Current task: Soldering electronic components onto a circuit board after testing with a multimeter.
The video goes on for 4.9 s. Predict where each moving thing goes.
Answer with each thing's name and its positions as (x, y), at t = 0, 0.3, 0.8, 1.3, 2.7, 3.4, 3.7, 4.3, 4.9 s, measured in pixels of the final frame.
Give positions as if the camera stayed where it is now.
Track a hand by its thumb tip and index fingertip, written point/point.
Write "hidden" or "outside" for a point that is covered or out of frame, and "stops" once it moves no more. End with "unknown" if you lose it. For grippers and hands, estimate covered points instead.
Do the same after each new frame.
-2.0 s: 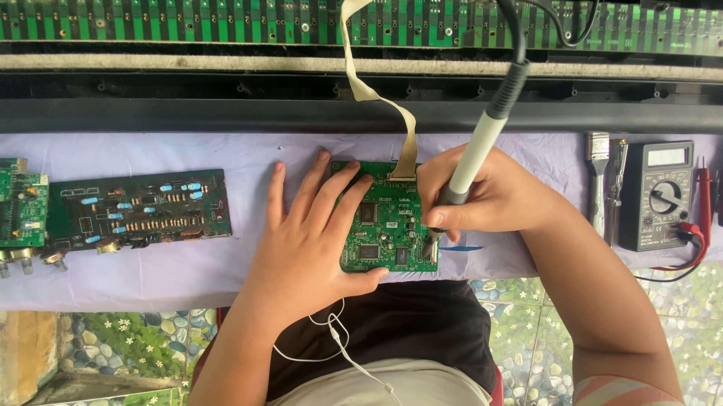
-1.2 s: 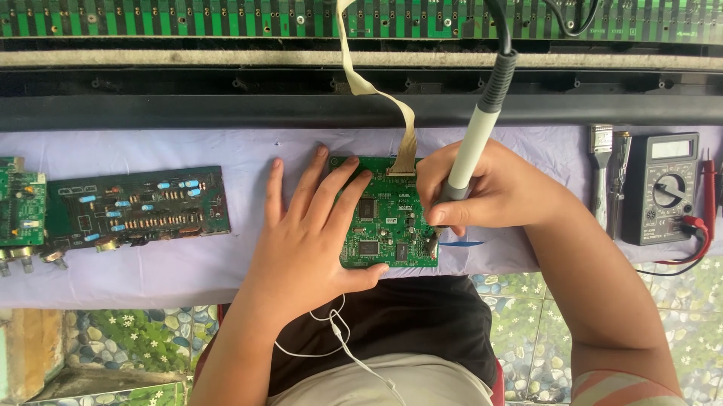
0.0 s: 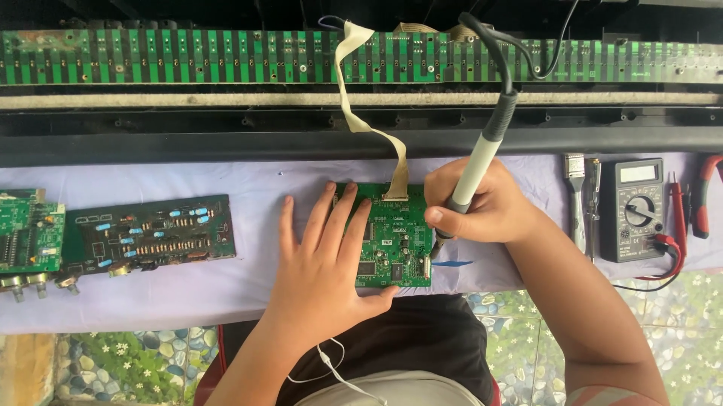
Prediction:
grey and white soldering iron: (474, 171) (502, 162) (501, 166) (503, 163) (479, 188) (483, 190) (487, 188) (477, 181) (478, 181)
right hand: (424, 212)/(449, 222) (438, 198)/(465, 206) (440, 207)/(463, 211) (448, 206)/(456, 208) (423, 243)/(428, 233) (427, 246)/(432, 231) (435, 252)/(432, 234) (420, 232)/(427, 226) (418, 239)/(425, 222)

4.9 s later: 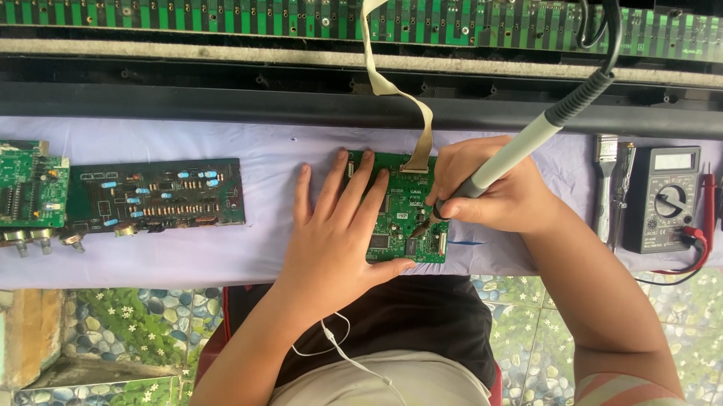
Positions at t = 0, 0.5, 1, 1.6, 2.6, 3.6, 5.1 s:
grey and white soldering iron: (511, 155) (511, 157) (515, 158) (531, 163) (527, 139) (540, 132) (544, 140)
right hand: (441, 214)/(448, 198) (437, 201)/(452, 201) (445, 199)/(463, 202) (449, 202)/(466, 202) (452, 176)/(468, 187) (462, 162)/(471, 176) (475, 157)/(470, 166)

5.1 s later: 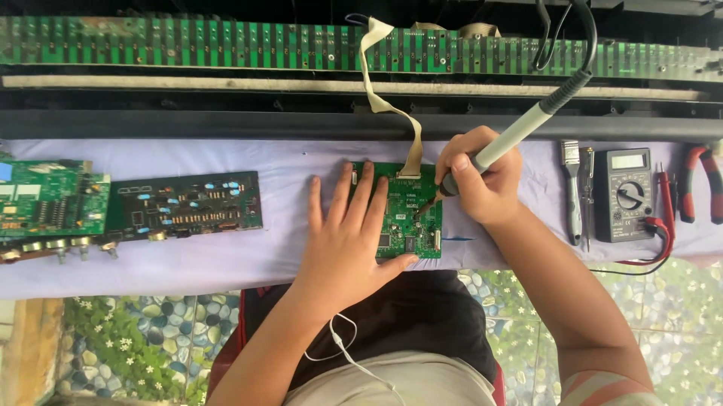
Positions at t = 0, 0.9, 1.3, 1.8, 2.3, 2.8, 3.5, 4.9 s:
grey and white soldering iron: (511, 138) (482, 131) (478, 134) (479, 137) (477, 134) (477, 136) (476, 137) (467, 143)
right hand: (458, 154)/(455, 164) (435, 157)/(440, 161) (428, 162)/(431, 166) (426, 165)/(433, 167) (425, 169)/(428, 164) (425, 169)/(429, 166) (427, 170)/(428, 167) (420, 171)/(426, 175)

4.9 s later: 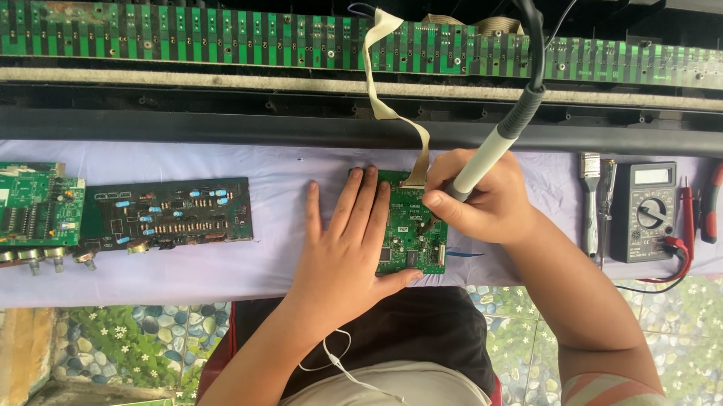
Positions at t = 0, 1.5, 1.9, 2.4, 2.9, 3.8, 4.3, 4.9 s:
grey and white soldering iron: (481, 162) (504, 180) (499, 181) (508, 217) (500, 241) (497, 235) (523, 212) (504, 185)
right hand: (426, 193)/(432, 194) (439, 196)/(452, 200) (435, 195)/(447, 201) (435, 221)/(450, 222) (432, 230)/(445, 232) (427, 231)/(441, 230) (446, 210)/(460, 211) (436, 194)/(450, 202)

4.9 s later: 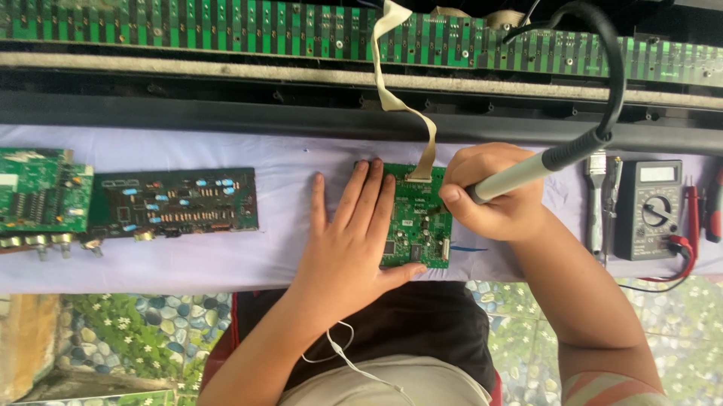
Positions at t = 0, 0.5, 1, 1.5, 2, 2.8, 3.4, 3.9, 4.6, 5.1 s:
grey and white soldering iron: (512, 177) (545, 169) (536, 187) (545, 170) (562, 163) (513, 181) (512, 171) (519, 165) (566, 160) (554, 163)
left hand: (426, 268)/(390, 180) (429, 267)/(386, 178) (428, 267)/(387, 179) (428, 272)/(372, 169) (384, 270)/(372, 186) (387, 266)/(362, 186) (389, 267)/(366, 175) (389, 275)/(380, 185) (398, 238)/(396, 238) (394, 239)/(396, 242)
right hand: (444, 185)/(457, 194) (469, 169)/(485, 181) (457, 178)/(464, 175) (464, 165)/(470, 169) (479, 179)/(476, 162) (436, 208)/(435, 190) (439, 199)/(436, 184) (446, 193)/(439, 177) (479, 182)/(473, 171) (472, 187)/(464, 174)

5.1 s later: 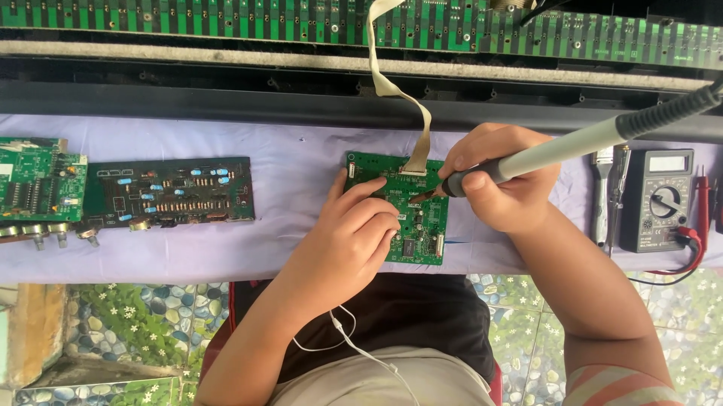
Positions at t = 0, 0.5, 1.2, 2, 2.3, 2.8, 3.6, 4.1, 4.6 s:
grey and white soldering iron: (556, 150) (568, 144) (583, 139) (548, 149) (551, 151) (542, 150) (525, 159) (544, 162) (528, 170)
small square green circuit board with ribbon cable: (394, 208) (400, 211) (414, 193) (406, 197) (406, 192) (406, 186) stops
left hand: (391, 229)/(393, 233) (392, 228)/(395, 237) (415, 211)/(414, 215) (394, 250)/(367, 173) (395, 244)/(368, 166) (394, 237)/(370, 156) stops
right hand: (470, 175)/(462, 162) (480, 167)/(471, 155) (492, 141)/(479, 147) (462, 174)/(458, 163) (463, 176)/(459, 165) (456, 176)/(451, 161) (439, 176)/(443, 168) (453, 179)/(455, 163) (437, 186)/(443, 172)

